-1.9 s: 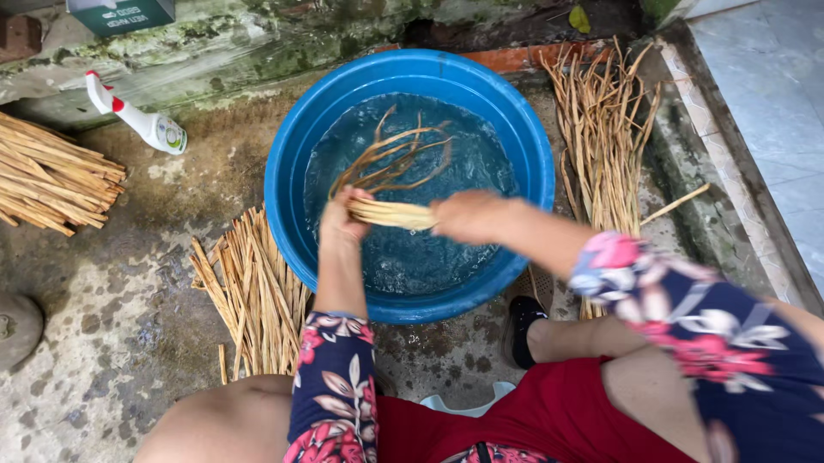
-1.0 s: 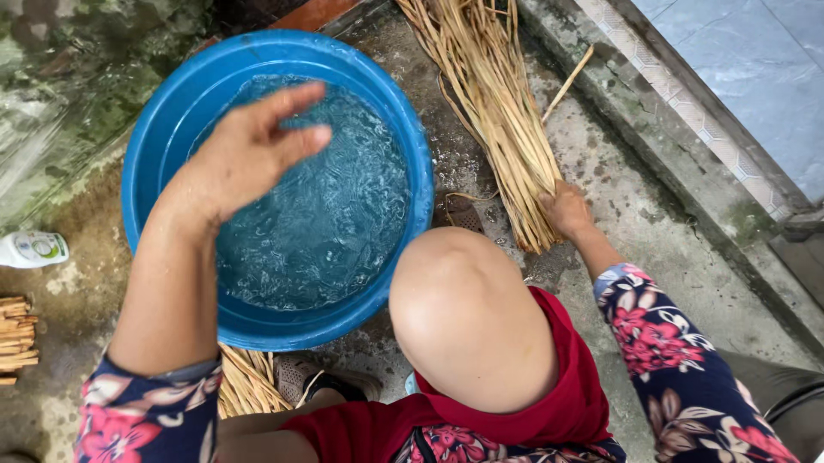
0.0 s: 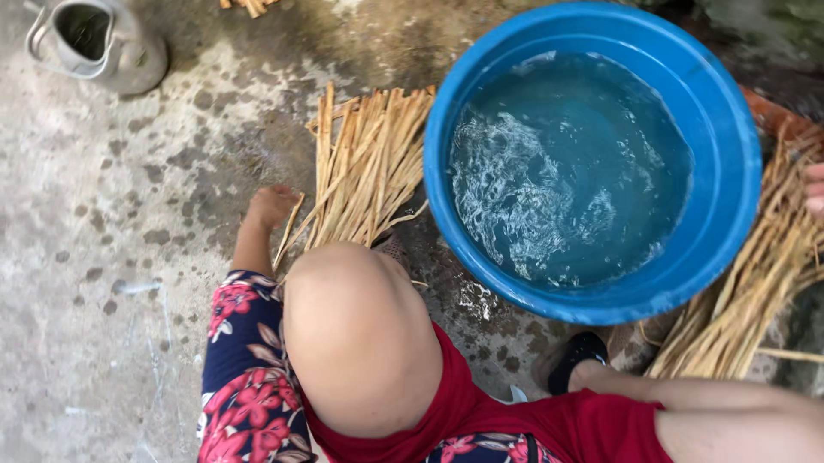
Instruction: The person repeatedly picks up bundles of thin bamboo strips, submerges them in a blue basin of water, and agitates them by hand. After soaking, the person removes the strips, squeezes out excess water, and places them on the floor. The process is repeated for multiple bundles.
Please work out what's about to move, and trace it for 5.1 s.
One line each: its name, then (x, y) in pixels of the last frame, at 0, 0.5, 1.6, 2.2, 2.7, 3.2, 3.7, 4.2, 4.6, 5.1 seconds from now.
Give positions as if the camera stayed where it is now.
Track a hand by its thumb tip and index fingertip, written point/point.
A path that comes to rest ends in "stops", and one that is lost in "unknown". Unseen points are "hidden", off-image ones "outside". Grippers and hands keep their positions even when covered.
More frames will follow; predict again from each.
bundle of thin bamboo strips: hidden hidden hidden (343, 190) (294, 136) (338, 55) (459, 63) (540, 127) (500, 113) (507, 140)
left hand: (299, 193)/(293, 187) (344, 210)/(303, 200) (353, 207)/(298, 188) (358, 189)/(337, 181) (314, 154)/(302, 145) (344, 106)/(320, 38) (560, 123)/(581, 108) (550, 122)/(589, 89) (520, 177)/(503, 182) (533, 199)/(536, 207)

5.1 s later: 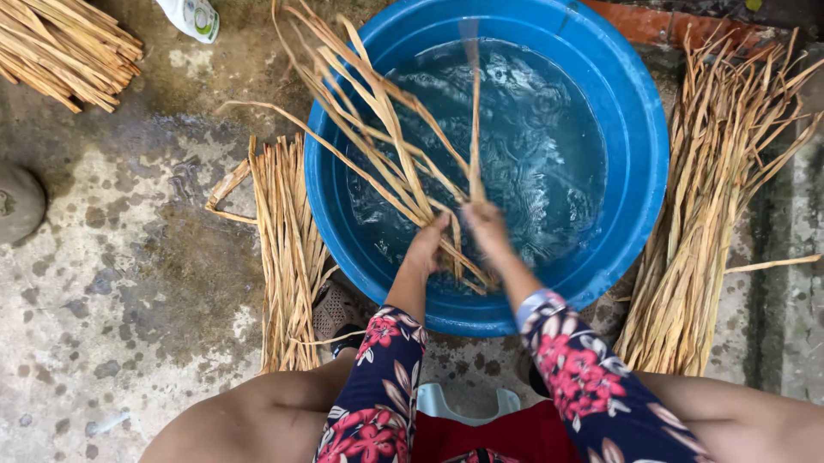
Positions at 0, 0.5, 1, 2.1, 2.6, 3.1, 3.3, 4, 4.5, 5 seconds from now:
bundle of thin bamboo strips: (402, 161) (409, 142) (416, 142) (421, 138) (402, 125) (400, 129) (421, 139) (448, 150) (445, 147) (445, 140)
left hand: (453, 209)/(461, 213) (435, 175)/(459, 177) (454, 184)/(455, 178) (475, 199)/(481, 202) (416, 185)/(423, 180) (432, 187)/(424, 189) (446, 214)/(436, 215) (453, 220)/(450, 209) (455, 231)/(456, 223) (464, 243)/(453, 241)
right hand: (451, 199)/(458, 202) (444, 188)/(445, 175) (494, 175)/(487, 182) (457, 200)/(458, 192) (475, 158)/(477, 154) (445, 192)/(443, 200) (451, 232)/(453, 235) (447, 201)/(444, 195) (448, 207)/(444, 202) (444, 211)/(436, 212)

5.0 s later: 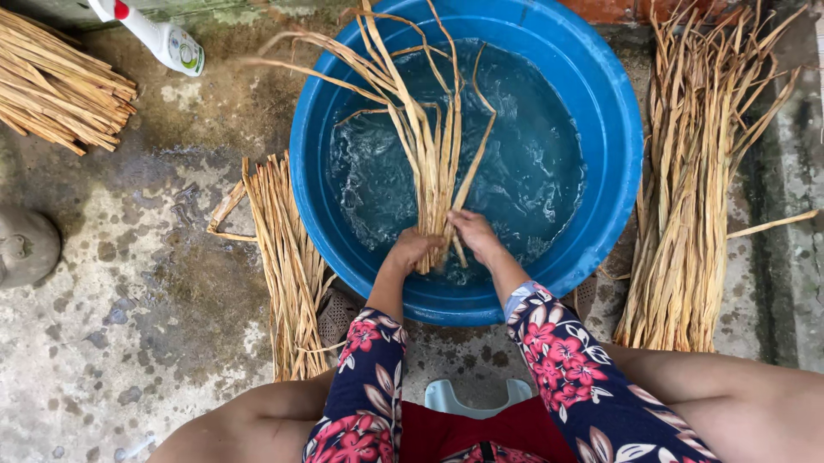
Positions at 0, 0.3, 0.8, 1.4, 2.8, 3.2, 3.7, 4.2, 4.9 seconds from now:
bundle of thin bamboo strips: (431, 141) (428, 147) (418, 149) (419, 178) (444, 197) (395, 111) (472, 221) (418, 146) (397, 137)
left hand: (458, 239)/(449, 238) (473, 257)/(467, 249) (471, 258)/(467, 256) (359, 260)/(345, 244) (406, 285)/(391, 298) (328, 218)/(326, 219) (390, 311)/(394, 304) (381, 238)/(375, 269) (370, 244)/(364, 248)
right hand: (437, 209)/(431, 212) (437, 221)/(430, 227) (415, 212)/(420, 207) (524, 134)/(505, 145) (447, 156)/(444, 159) (476, 152)/(449, 164) (506, 156)/(501, 160) (367, 199)/(365, 192) (408, 187)/(394, 192)

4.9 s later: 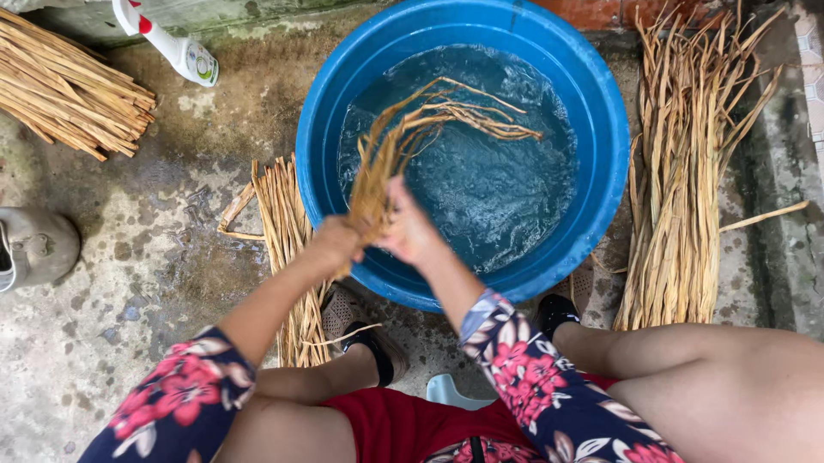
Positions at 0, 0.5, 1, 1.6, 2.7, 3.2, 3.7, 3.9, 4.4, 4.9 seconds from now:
bundle of thin bamboo strips: (397, 135) (460, 168) (426, 124) (431, 148) (562, 125) (681, 210) hidden hidden hidden hidden
left hand: (371, 236)/(366, 240) (378, 230)/(367, 221) (409, 233)/(400, 228) (456, 234)/(453, 221) (388, 50)/(394, 46) (535, 154)/(536, 107) (261, 160)/(250, 136) (219, 198)/(204, 177) (275, 286)/(260, 276) (309, 283)/(280, 279)
right hand: (407, 182)/(395, 190) (572, 141)/(557, 144) (409, 202)/(430, 196) (457, 212)/(456, 215) (785, 222)/(795, 203) (657, 305)/(689, 301) (698, 232)/(720, 213) (698, 123)/(712, 92) (578, 199)/(558, 160) (595, 192)/(581, 158)

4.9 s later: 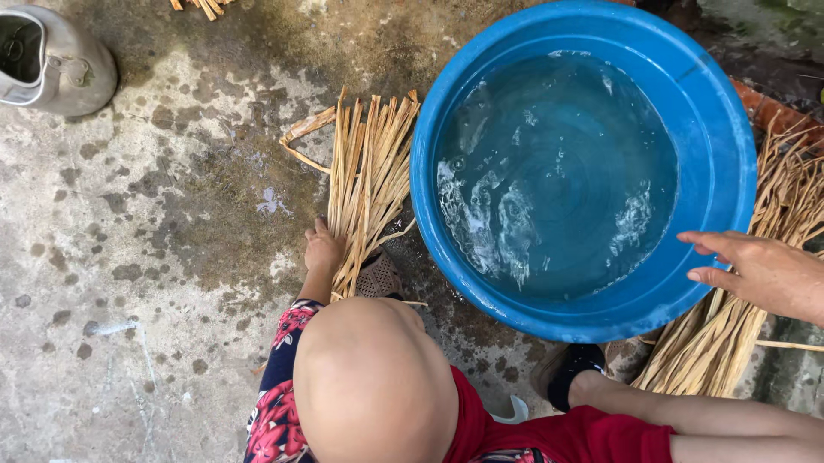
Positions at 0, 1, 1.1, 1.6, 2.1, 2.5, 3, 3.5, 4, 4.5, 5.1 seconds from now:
bundle of thin bamboo strips: hidden (302, 191) (301, 185) (258, 176) (449, 161) (548, 135) (515, 132) (488, 126) (508, 126) (546, 116) (511, 130)
left hand: (347, 235)/(317, 219) (319, 212)/(310, 204) (321, 212)/(314, 204) (280, 202)/(274, 182) (502, 228)/(520, 201) (594, 136)/(655, 107) (458, 200)/(446, 185) (504, 230)/(497, 232) (517, 199)/(518, 208) (528, 198)/(532, 204) (524, 206)/(532, 211)
right hand: (692, 274)/(685, 236) (682, 266)/(675, 225) (680, 268)/(674, 226) (684, 277)/(677, 233) (707, 288)/(706, 242) (722, 311)/(722, 271) (626, 215)/(650, 190) (511, 228)/(521, 226) (549, 195)/(556, 187) (598, 190)/(602, 190) (571, 195)/(562, 206)

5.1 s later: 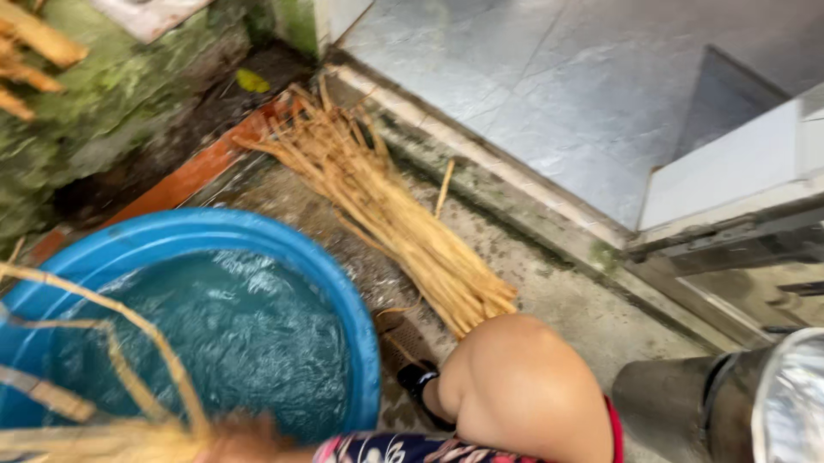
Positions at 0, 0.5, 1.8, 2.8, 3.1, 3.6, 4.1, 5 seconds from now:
bundle of thin bamboo strips: (116, 424) (150, 383) (170, 398) (207, 399) (197, 424) (249, 389) (256, 368) (167, 402)
left hand: (237, 397)/(253, 378) (183, 439)/(216, 400) (252, 407)/(241, 408) (194, 410)/(220, 373) (198, 417)/(217, 387) (297, 376)/(301, 380) (230, 420)/(251, 412) (230, 435)/(227, 428)
right hand: (194, 417)/(220, 405) (190, 455)/(194, 423) (228, 399)/(233, 398) (190, 413)/(191, 396) (191, 431)/(193, 418) (222, 399)/(232, 388) (229, 243)/(225, 250) (231, 409)/(233, 411)

